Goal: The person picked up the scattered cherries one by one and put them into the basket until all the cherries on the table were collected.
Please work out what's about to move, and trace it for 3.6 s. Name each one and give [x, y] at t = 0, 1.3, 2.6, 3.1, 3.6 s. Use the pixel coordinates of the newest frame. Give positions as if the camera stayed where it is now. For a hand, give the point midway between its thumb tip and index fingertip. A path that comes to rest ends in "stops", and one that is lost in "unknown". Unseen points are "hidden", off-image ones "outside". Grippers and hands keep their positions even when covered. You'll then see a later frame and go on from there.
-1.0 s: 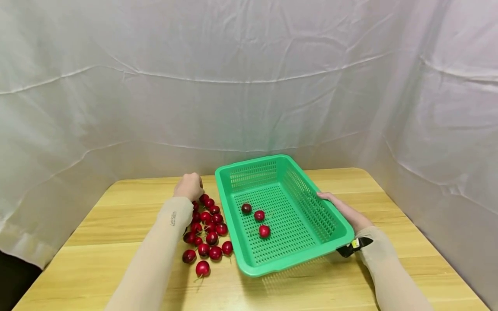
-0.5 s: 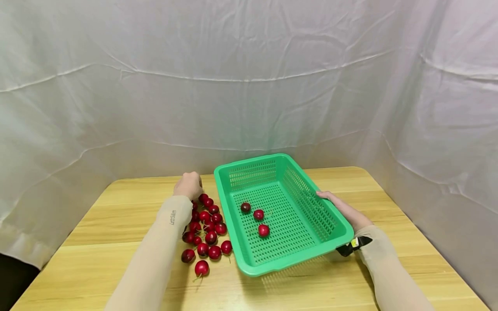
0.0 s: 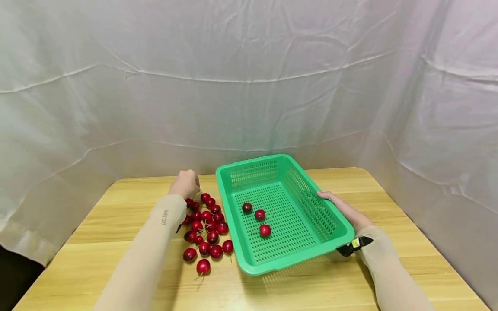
single red cherry: [189, 202] [199, 184] [240, 191] [247, 205] [249, 211]
left hand: [200, 190] [199, 175] [239, 182] [249, 196] [253, 203]

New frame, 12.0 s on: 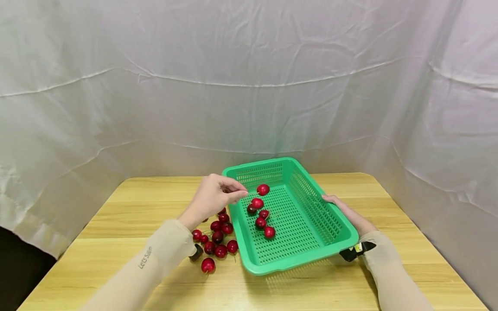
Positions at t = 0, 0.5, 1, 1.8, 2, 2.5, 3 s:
pair of red cherries joined at the stems: [260, 196] [280, 211] [286, 225] [283, 233] [282, 236] stops
left hand: [249, 195] [271, 208] [280, 222] [280, 230] [279, 231] stops

